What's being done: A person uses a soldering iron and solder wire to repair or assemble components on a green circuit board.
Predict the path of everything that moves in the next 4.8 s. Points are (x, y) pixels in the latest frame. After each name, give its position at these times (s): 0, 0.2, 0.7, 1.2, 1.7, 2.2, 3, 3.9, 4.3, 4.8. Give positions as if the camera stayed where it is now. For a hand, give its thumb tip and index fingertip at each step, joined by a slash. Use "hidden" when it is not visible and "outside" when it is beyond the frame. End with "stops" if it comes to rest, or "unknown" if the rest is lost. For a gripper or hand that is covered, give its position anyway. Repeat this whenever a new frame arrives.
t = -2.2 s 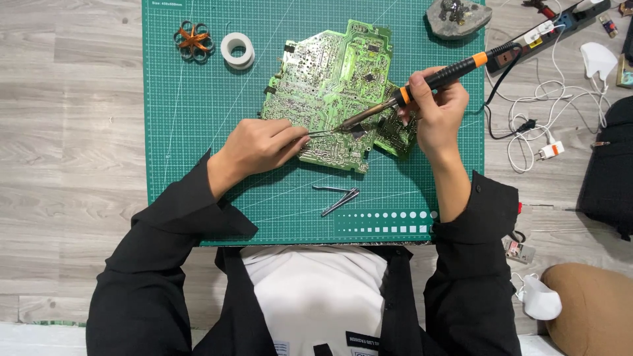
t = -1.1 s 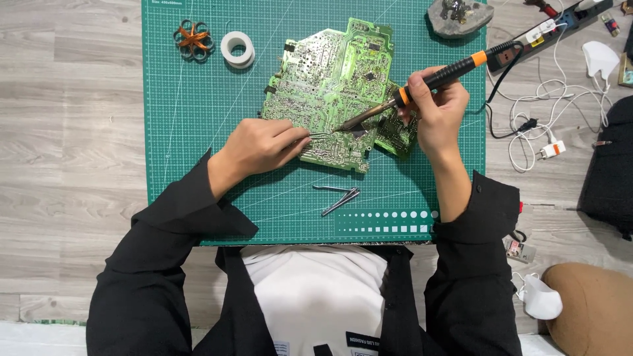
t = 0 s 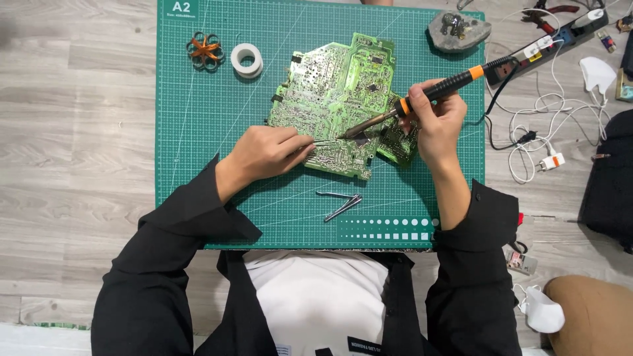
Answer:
thin metal tweezers: (314, 142) (314, 142) (297, 127) (298, 131) (303, 135) stops
left hand: (309, 144)/(309, 140) (310, 145)/(310, 140) (300, 132)/(301, 120) (300, 131)/(303, 124) (306, 135)/(307, 128) (307, 137)/(309, 132) (309, 138)/(308, 134) (304, 140)/(307, 133) (310, 136)/(308, 133) (309, 136)/(313, 128)

